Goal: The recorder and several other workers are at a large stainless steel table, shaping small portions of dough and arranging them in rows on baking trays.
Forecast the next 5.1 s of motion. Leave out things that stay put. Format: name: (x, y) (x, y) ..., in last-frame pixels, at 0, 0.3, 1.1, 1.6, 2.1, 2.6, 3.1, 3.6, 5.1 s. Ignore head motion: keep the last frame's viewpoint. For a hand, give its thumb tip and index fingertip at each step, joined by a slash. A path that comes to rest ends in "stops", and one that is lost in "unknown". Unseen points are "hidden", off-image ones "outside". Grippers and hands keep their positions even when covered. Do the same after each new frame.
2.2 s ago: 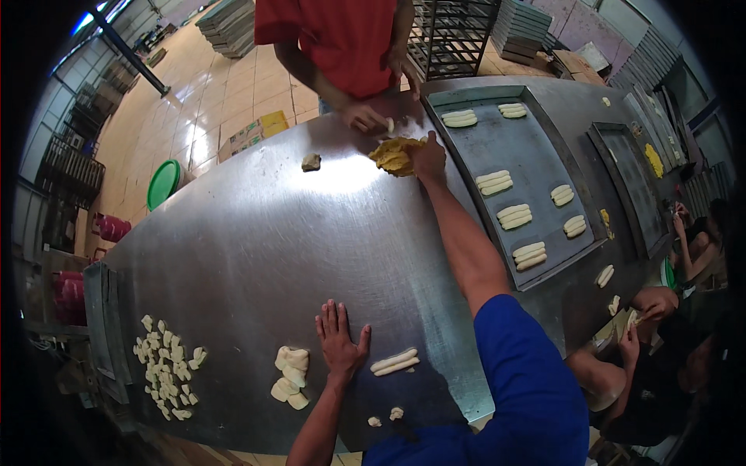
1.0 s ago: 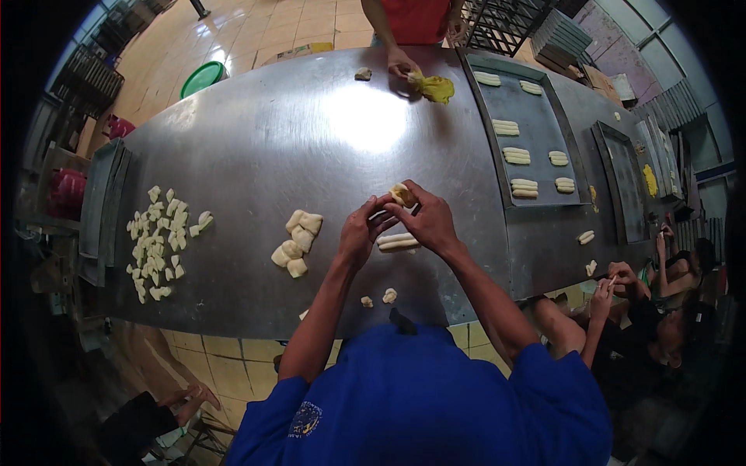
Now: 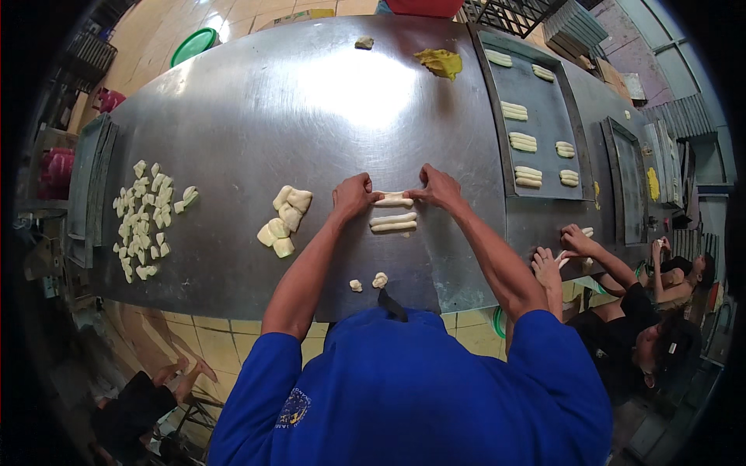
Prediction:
dough piece shaped into a stick: (393, 199) (391, 199) (390, 199) (391, 196) (393, 196) (389, 192) (388, 193) (392, 201) (415, 207)
pair of dough sticks: (393, 221) (393, 221) (393, 221) (393, 221) (393, 221) (393, 221) (393, 221) (393, 221) (411, 217)
left hand: (381, 195)/(364, 192) (383, 193)/(366, 194) (388, 196)/(362, 194) (388, 193)/(362, 193) (389, 192)/(363, 192) (383, 189)/(357, 190) (378, 184)/(356, 187) (371, 206)/(375, 192) (379, 236)/(372, 203)
right hand: (403, 197)/(423, 181) (396, 195)/(413, 181) (401, 195)/(416, 182) (399, 188)/(415, 181) (396, 187)/(412, 180) (396, 186)/(416, 180) (408, 180)/(416, 177) (415, 197)/(412, 194) (419, 208)/(417, 204)

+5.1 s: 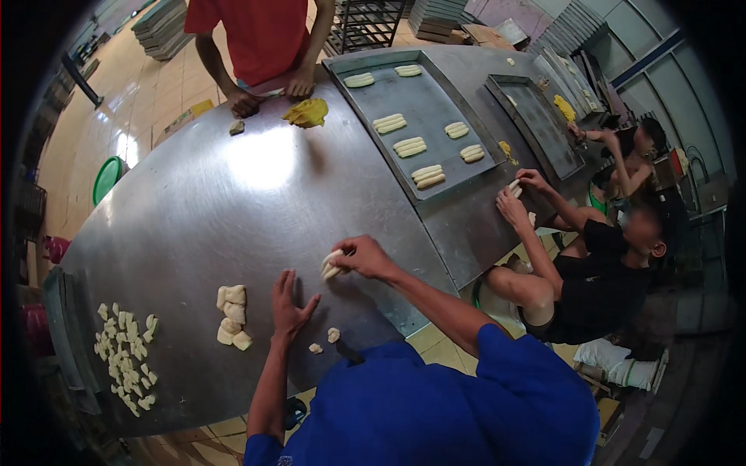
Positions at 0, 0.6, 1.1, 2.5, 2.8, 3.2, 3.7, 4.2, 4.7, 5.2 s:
dough piece shaped into a stick: (332, 259) (445, 136) (438, 141) stops
pair of dough sticks: (332, 269) (445, 141) (433, 144) stops
dough piece shaped into a stick: hidden hidden hidden (291, 267) (298, 257) (334, 132) (322, 114) (312, 155) (305, 252) (307, 283)
left hand: (316, 297)/(296, 272) (309, 302)/(291, 280) (303, 307)/(285, 286) (252, 300)/(232, 285) (301, 267)/(287, 242) (308, 275)/(277, 254) (304, 274)/(276, 253) unknown
right hand: (335, 258)/(333, 255) (452, 127)/(454, 128) (441, 160)/(442, 152) (292, 270)/(291, 260) (299, 253)/(293, 252) (316, 137)/(335, 120) (318, 119)/(325, 104) (317, 151)/(319, 143) (314, 240)/(305, 247) (302, 280)/(305, 278)

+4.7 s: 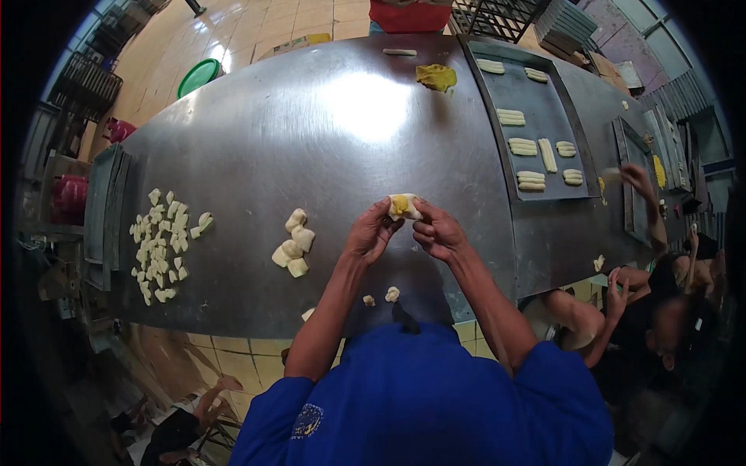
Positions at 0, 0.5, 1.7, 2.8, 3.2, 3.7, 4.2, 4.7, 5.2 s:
dough piece shaped into a stick: (404, 206) (393, 239) (402, 238) (403, 234) stops
dough piece shaped into a stick: hidden hidden hidden hidden hidden hidden (307, 239) (363, 244) (366, 233)
left hand: (381, 196)/(400, 198) (389, 227)/(393, 222) (395, 236)/(371, 232) (396, 230)/(371, 229) (395, 230)/(369, 227) (384, 226)/(371, 229) (297, 243)/(295, 228) (301, 244)/(297, 228) (358, 237)/(364, 228)
right hand: (417, 198)/(406, 201) (394, 231)/(394, 230) (404, 235)/(422, 220) (404, 227)/(423, 219) (402, 228)/(423, 219) (397, 210)/(409, 210) (317, 239)/(312, 229) (360, 250)/(364, 241) (365, 237)/(369, 227)

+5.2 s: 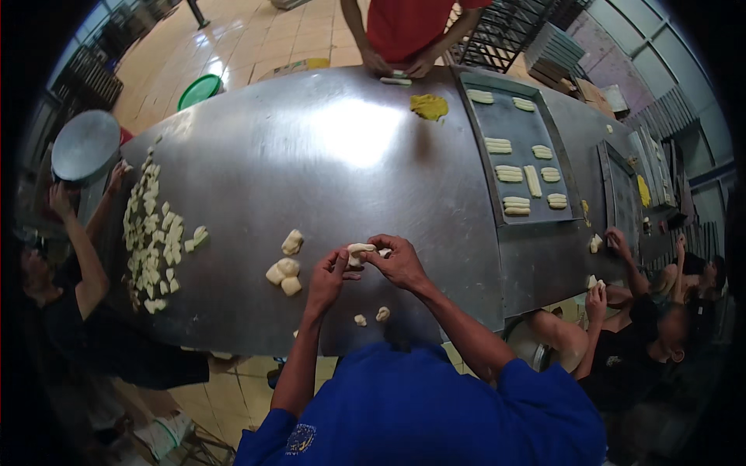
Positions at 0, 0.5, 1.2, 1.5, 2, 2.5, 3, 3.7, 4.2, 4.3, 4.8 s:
dough piece shaped into a stick: (359, 253) (426, 147) (435, 112) (443, 121) (410, 171) (393, 218) (384, 235) stops
left hand: (351, 256)/(356, 248) (366, 225)/(346, 200) (366, 234)/(349, 207) (370, 234)/(353, 207) (366, 216)/(357, 206) (368, 220)/(382, 217) (383, 227)/(385, 228) (388, 236)/(367, 235) stops
right hand: (358, 256)/(362, 247) (419, 151)/(426, 141) (430, 110)/(448, 106) (435, 116)/(453, 115) (427, 168)/(414, 166) (398, 218)/(395, 212) (389, 231)/(390, 218) (399, 234)/(415, 221) (396, 231)/(413, 219) stops

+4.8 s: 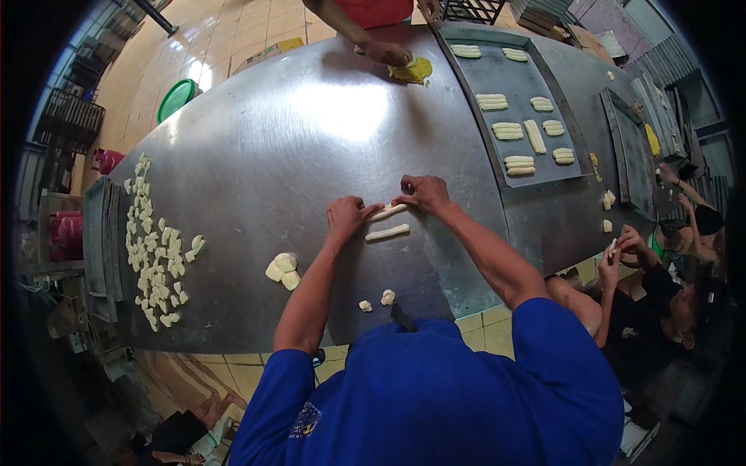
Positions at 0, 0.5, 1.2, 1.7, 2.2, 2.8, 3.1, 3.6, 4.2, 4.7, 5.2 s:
dough piece shaped into a stick: (388, 211) (386, 210) (385, 206) (386, 206) (390, 224) stops
dough piece shaped into a stick: (290, 280) (290, 280) (290, 280) (290, 280) (290, 280) (290, 280) (290, 280) (349, 271) (373, 206) (429, 80) (417, 71)
left hand: (385, 209)/(361, 214) (381, 206)/(357, 212) (389, 229)/(360, 226) (372, 221)/(361, 209) (370, 233)/(376, 221) (367, 242)/(358, 223) (282, 268)/(281, 254) (312, 266)/(308, 254) (377, 220)/(373, 189) (356, 223)/(330, 198) (351, 222)/(328, 199)
right hand: (392, 204)/(409, 193) (388, 202)/(407, 191) (395, 227)/(414, 218) (404, 210)/(415, 207) (412, 218)/(406, 214) (397, 234)/(394, 218) (307, 286)/(308, 271) (351, 279)/(354, 267) (379, 197)/(371, 192) (418, 81)/(437, 74) (410, 69)/(430, 70)

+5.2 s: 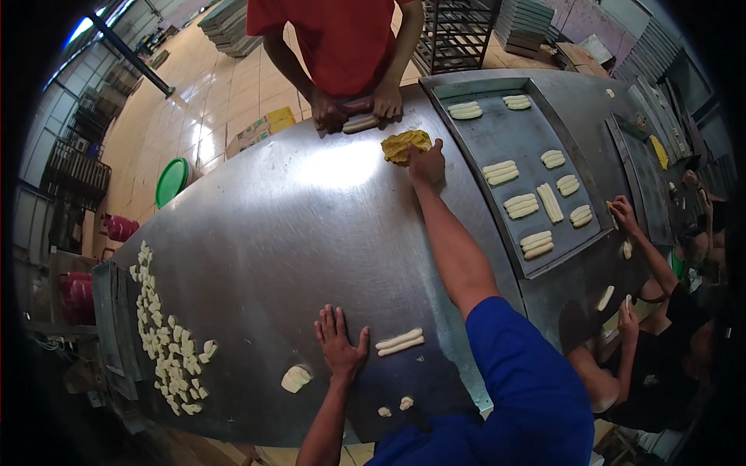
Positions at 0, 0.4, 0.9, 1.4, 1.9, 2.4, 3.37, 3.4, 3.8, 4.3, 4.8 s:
dough piece shaped into a stick: (420, 148) (429, 163) (389, 311) (392, 341) (399, 319) (400, 310) stops
left hand: (365, 329)/(338, 308) (367, 329)/(340, 308) (367, 306)/(385, 300) (379, 328)/(384, 318) (401, 314)/(398, 313) (390, 313)/(373, 312) (398, 311)/(373, 314) (398, 311)/(374, 315) (394, 307)/(370, 314) (392, 307)/(366, 312) (387, 305)/(364, 313)
right hand: (412, 145)/(434, 142) (427, 155)/(432, 149) (402, 302)/(394, 288) (393, 335)/(394, 322) (401, 316)/(407, 305) (413, 303)/(428, 284) (409, 304)/(424, 287) (408, 304)/(423, 287) (402, 304)/(420, 287) (398, 303)/(418, 284) (412, 292)/(426, 278)

